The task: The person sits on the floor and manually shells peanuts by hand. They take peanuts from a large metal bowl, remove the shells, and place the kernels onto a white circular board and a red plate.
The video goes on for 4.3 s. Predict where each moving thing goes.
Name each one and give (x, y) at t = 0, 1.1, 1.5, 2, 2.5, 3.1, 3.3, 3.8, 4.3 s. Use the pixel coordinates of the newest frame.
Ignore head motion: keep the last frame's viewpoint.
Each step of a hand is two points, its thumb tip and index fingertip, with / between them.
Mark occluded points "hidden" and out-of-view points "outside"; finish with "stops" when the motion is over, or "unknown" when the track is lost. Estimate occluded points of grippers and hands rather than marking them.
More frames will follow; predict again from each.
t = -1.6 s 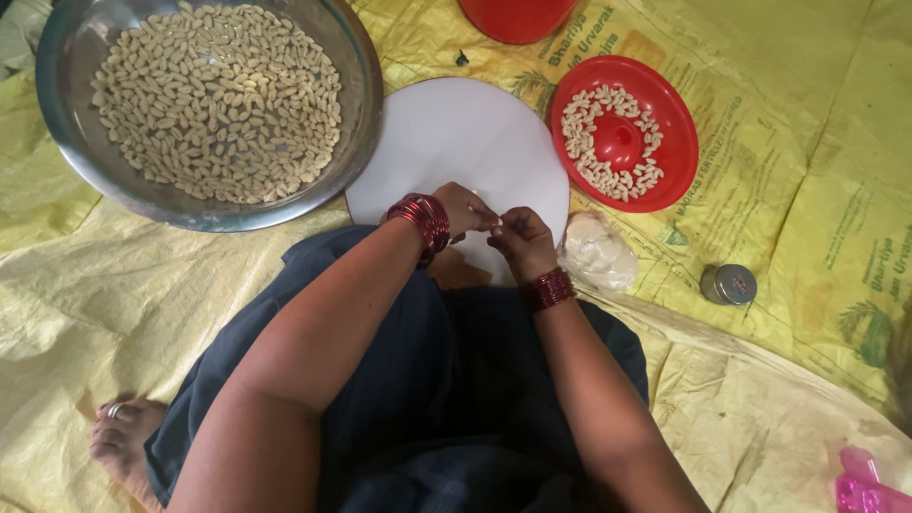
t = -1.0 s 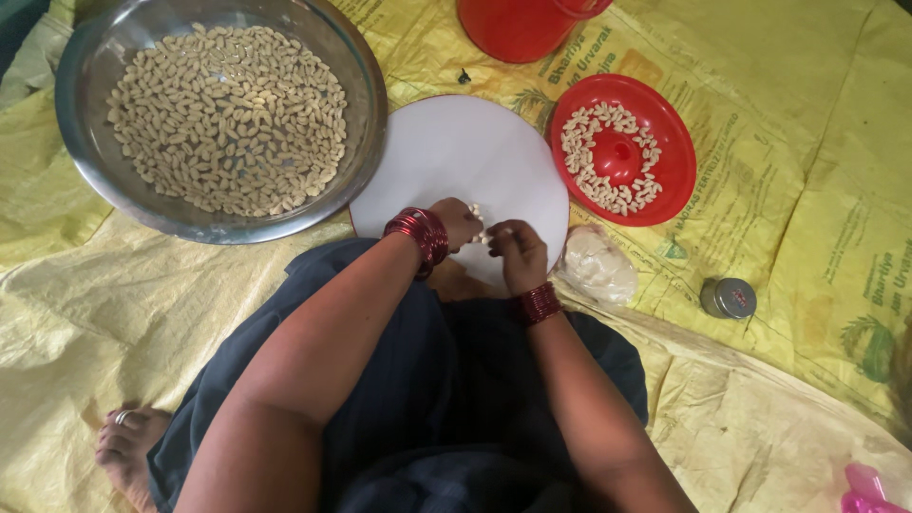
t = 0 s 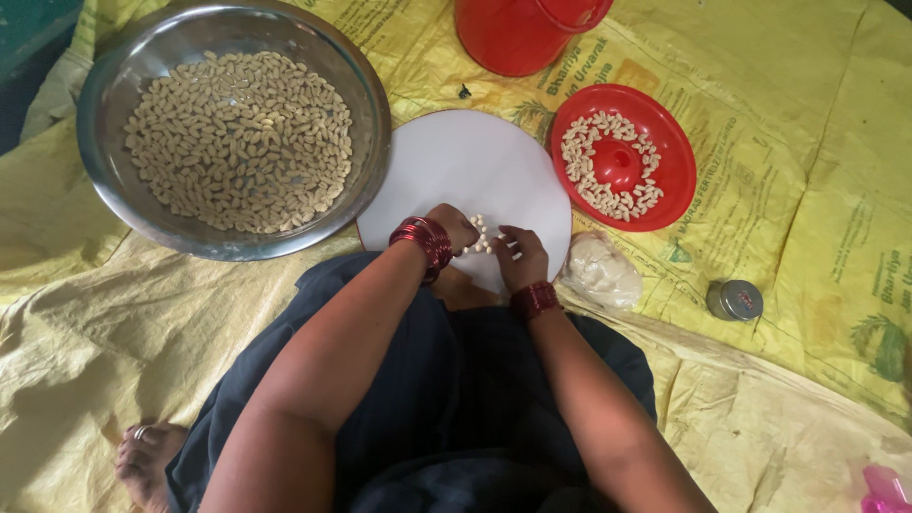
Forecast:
lump of pale dough: hidden (477, 259) (475, 235) (423, 193) (444, 233) hidden hidden hidden hidden
left hand: (478, 234)/(473, 244) (496, 185)/(496, 211) (448, 157)/(504, 183) (363, 134)/(451, 142) (462, 164)/(480, 190) (490, 238)/(486, 233) (462, 233)/(451, 227) (138, 443)/(132, 449) (129, 453)/(116, 457)
right hand: (493, 240)/(502, 226) (503, 232)/(501, 226) (521, 235)/(521, 225) (468, 259)/(472, 253) (484, 250)/(487, 243) (490, 244)/(489, 230) (493, 240)/(488, 232) (507, 235)/(498, 241) (511, 233)/(503, 245)

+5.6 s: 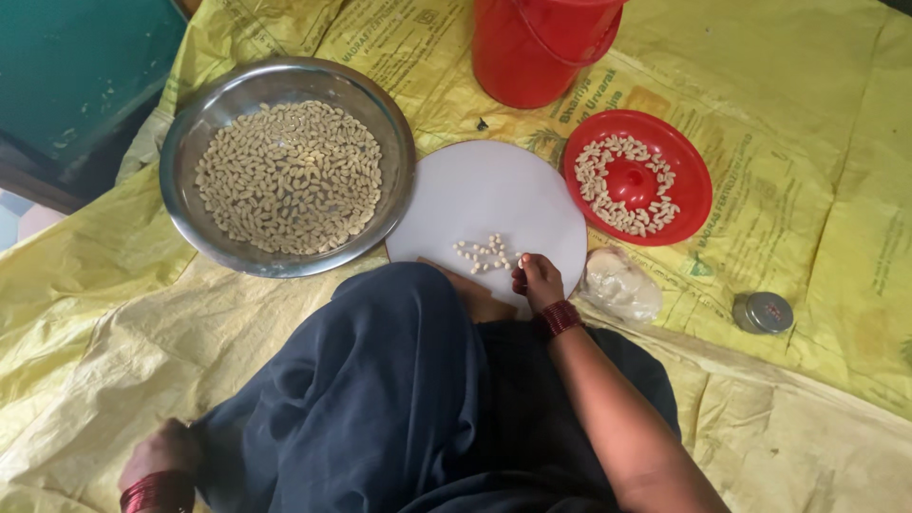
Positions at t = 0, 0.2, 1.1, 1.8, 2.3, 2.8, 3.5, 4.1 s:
left hand: (193, 430)/(187, 432) (168, 431)/(162, 433) (483, 192)/(475, 189) (509, 256)/(497, 265) (501, 224)/(500, 244) (486, 236)/(479, 234) (489, 227)/(491, 229) (500, 251)/(494, 254)
right hand: (525, 255)/(519, 263) (528, 258)/(523, 266) (506, 259)/(506, 252) (505, 260)/(509, 249) (542, 234)/(528, 223) (551, 238)/(558, 233) (528, 247)/(530, 241) (495, 256)/(501, 238)

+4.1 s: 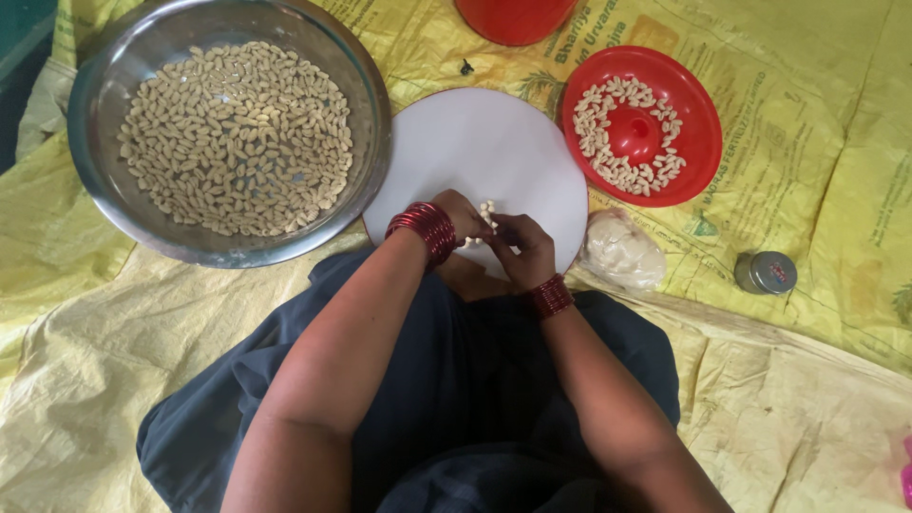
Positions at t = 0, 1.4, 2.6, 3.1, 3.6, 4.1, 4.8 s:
left hand: (492, 231)/(483, 233) (475, 199)/(479, 209) (472, 500)/(459, 494) (410, 448)/(408, 434) (470, 506)/(466, 480) (418, 395)/(403, 383) outside
right hand: (486, 238)/(492, 217) (505, 231)/(511, 223) (527, 221)/(508, 226) (528, 223)/(510, 228) (526, 222)/(507, 229) stops

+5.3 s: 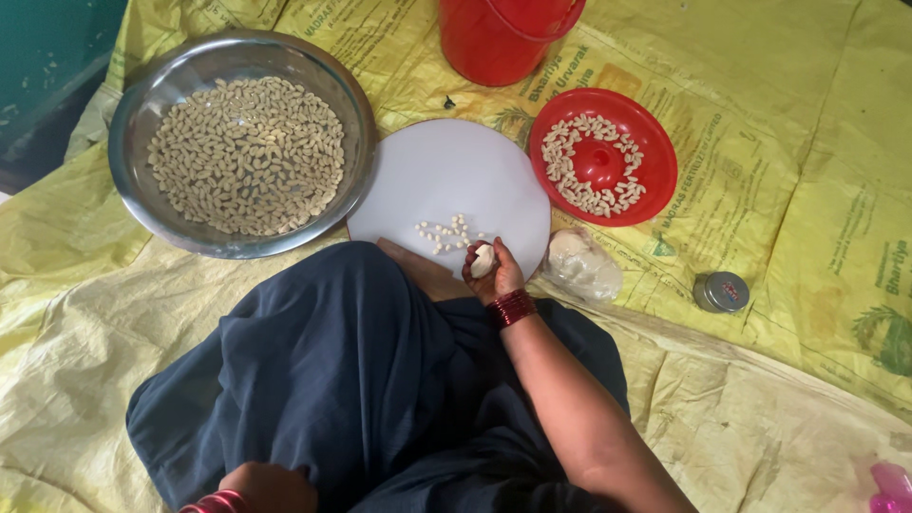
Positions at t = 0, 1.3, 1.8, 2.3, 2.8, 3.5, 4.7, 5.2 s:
lump of pale dough: (482, 261) (483, 266) (484, 264) (470, 259) (464, 261) hidden (449, 257) (435, 258)
left hand: (300, 492)/(290, 497) (359, 483)/(385, 471) (323, 439)/(362, 383) (479, 206)/(467, 230) (469, 241)/(467, 245) (473, 232)/(466, 242) (465, 250)/(460, 234) (444, 250)/(453, 239)
right hand: (498, 238)/(481, 245) (499, 243)/(480, 248) (502, 241)/(483, 247) (482, 251)/(473, 241) (491, 241)/(485, 230) (478, 241)/(471, 223) (466, 252)/(468, 241) (488, 247)/(480, 242)

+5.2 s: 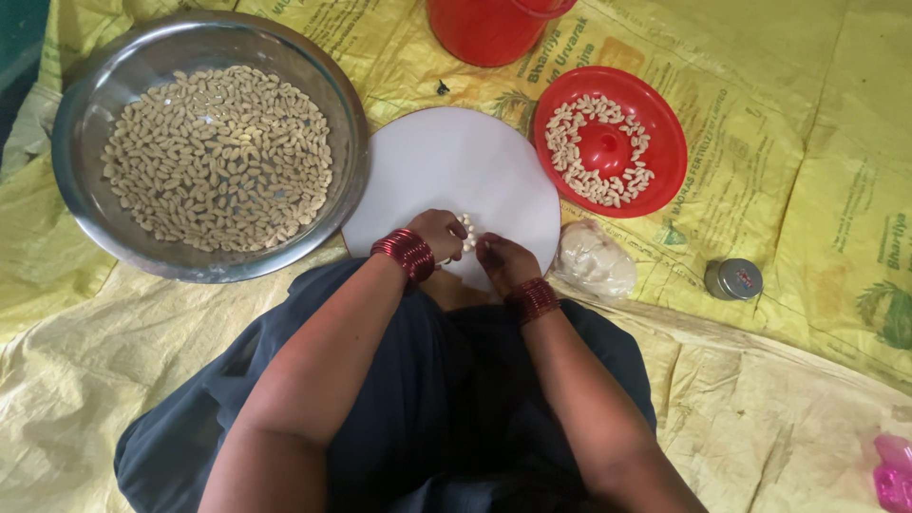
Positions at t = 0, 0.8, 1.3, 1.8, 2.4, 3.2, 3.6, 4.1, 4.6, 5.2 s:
lump of pale dough: (446, 261) hidden hidden hidden hidden (457, 255) (453, 253) (445, 237) (448, 242) (458, 261)
left hand: (456, 252)/(463, 239) (469, 238)/(465, 235) (469, 238)/(465, 233) (470, 235)/(466, 233) (468, 222)/(469, 228) (485, 231)/(479, 245) (481, 238)/(473, 247) (439, 239)/(459, 216) (459, 211)/(459, 221) (471, 228)/(459, 234)
right hand: (495, 241)/(486, 236) (495, 234)/(497, 225) (495, 236)/(488, 228) (497, 232)/(493, 232) (489, 242)/(484, 231) (481, 243)/(479, 231) (481, 242)/(478, 239) (510, 234)/(509, 225) (485, 239)/(491, 229) (466, 263)/(466, 250)

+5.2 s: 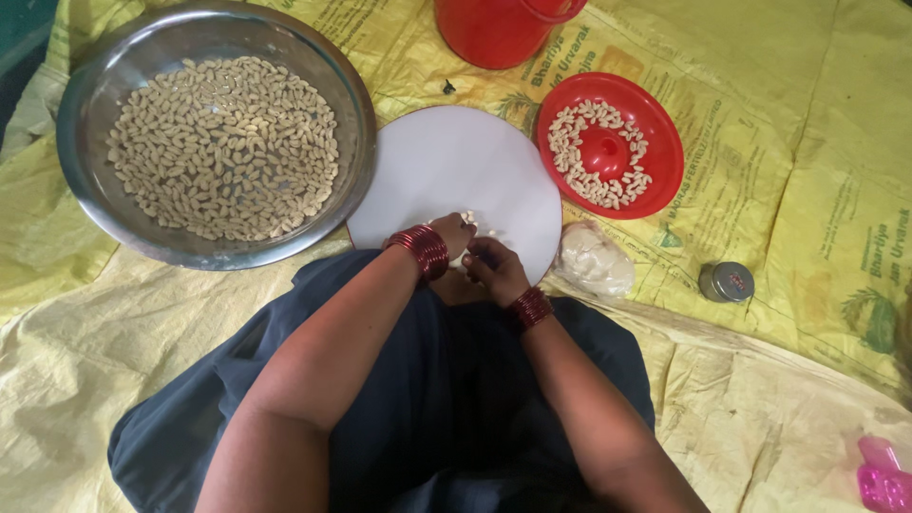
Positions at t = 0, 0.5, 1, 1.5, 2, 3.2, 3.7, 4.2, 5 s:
left hand: (473, 228)/(460, 234) (482, 237)/(468, 239) (488, 243)/(483, 240) (479, 246)/(477, 226) (485, 255)/(476, 242) (487, 242)/(476, 256) (485, 245)/(472, 258) (461, 217)/(456, 219) (481, 215)/(475, 222)
right hand: (468, 263)/(468, 250) (476, 246)/(473, 246) (490, 244)/(487, 239) (499, 236)/(486, 235) (489, 247)/(495, 235) (490, 252)/(493, 230) (487, 251)/(499, 232) (507, 238)/(511, 230) (478, 253)/(476, 242)

